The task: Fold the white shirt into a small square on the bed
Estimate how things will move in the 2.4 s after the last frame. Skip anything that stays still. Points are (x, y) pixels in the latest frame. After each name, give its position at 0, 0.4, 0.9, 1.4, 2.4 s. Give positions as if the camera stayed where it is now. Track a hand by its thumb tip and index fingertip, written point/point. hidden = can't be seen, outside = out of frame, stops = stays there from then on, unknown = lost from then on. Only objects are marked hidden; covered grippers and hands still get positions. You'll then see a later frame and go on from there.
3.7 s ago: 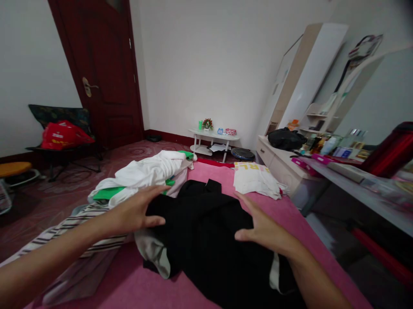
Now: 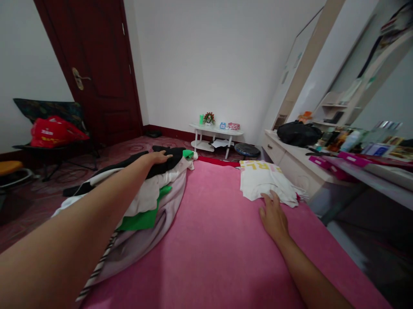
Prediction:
white shirt with yellow print: (265, 181) (265, 181) (265, 181) (234, 228) (275, 270)
right hand: (263, 208)/(262, 198) (260, 210)/(251, 201) (252, 206)/(245, 199) outside (260, 247)/(259, 248)

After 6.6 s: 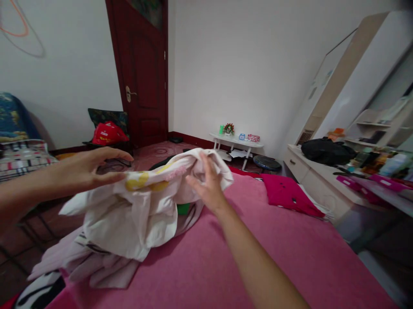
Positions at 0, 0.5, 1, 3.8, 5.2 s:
white shirt with yellow print: (142, 202) (153, 212) (146, 212) stops
magenta buttoned top: (287, 194) (287, 194) (287, 194) (274, 231) (269, 222)
right hand: (190, 183)/(198, 160) (212, 206)/(206, 201) (271, 216)/(270, 208) (393, 231)/outside unknown

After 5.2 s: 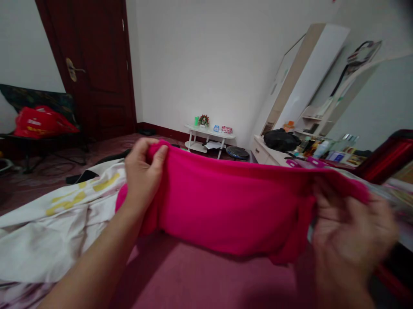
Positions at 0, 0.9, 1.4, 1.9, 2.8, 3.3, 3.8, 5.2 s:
magenta buttoned top: (226, 206) (209, 212) (258, 240) (44, 136) (56, 170) (92, 175) stops
plain white shirt: (252, 178) (252, 178) (252, 178) (252, 178) (252, 178) (252, 178) (240, 187) (231, 232)
left hand: (163, 155)/(167, 151) (213, 222)/(213, 191) (198, 281)/(213, 252) outside (173, 173)/(173, 171) (205, 208)/(208, 199) (197, 194)/(196, 187) (227, 218)/(230, 202)

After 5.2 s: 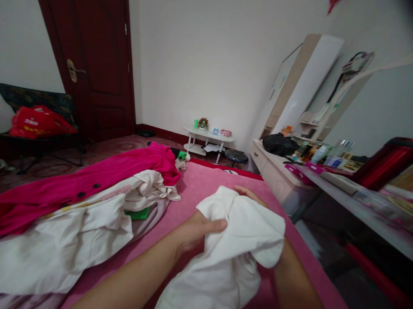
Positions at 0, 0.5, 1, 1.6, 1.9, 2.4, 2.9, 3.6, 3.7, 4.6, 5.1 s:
plain white shirt: (232, 240) (210, 229) (247, 216) (218, 256) (218, 257) (231, 216) (218, 263) (205, 266) stops
left hand: (228, 225)/(230, 208) (160, 155)/(152, 149) (207, 202)/(208, 186) (209, 229)/(208, 202) (203, 220)/(205, 214) (164, 167)/(157, 167) (180, 172)/(175, 167) (176, 169)/(173, 164) stops

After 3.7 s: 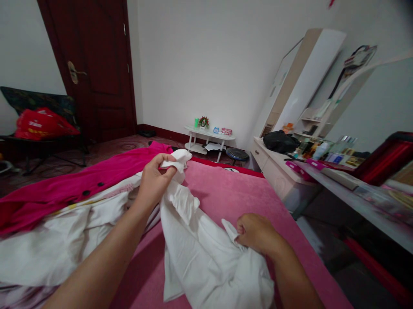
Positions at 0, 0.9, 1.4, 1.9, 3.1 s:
plain white shirt: (206, 257) (207, 257) (207, 258) (227, 239) (214, 230)
left hand: (176, 168)/(174, 162) (177, 169)/(176, 163) (176, 168)/(175, 162) (192, 216)/(195, 208) (185, 181)/(185, 180)
right hand: (241, 237)/(243, 236) (231, 233)/(233, 232) (229, 236)/(229, 236) (273, 191)/(278, 193) (246, 208)/(249, 216)

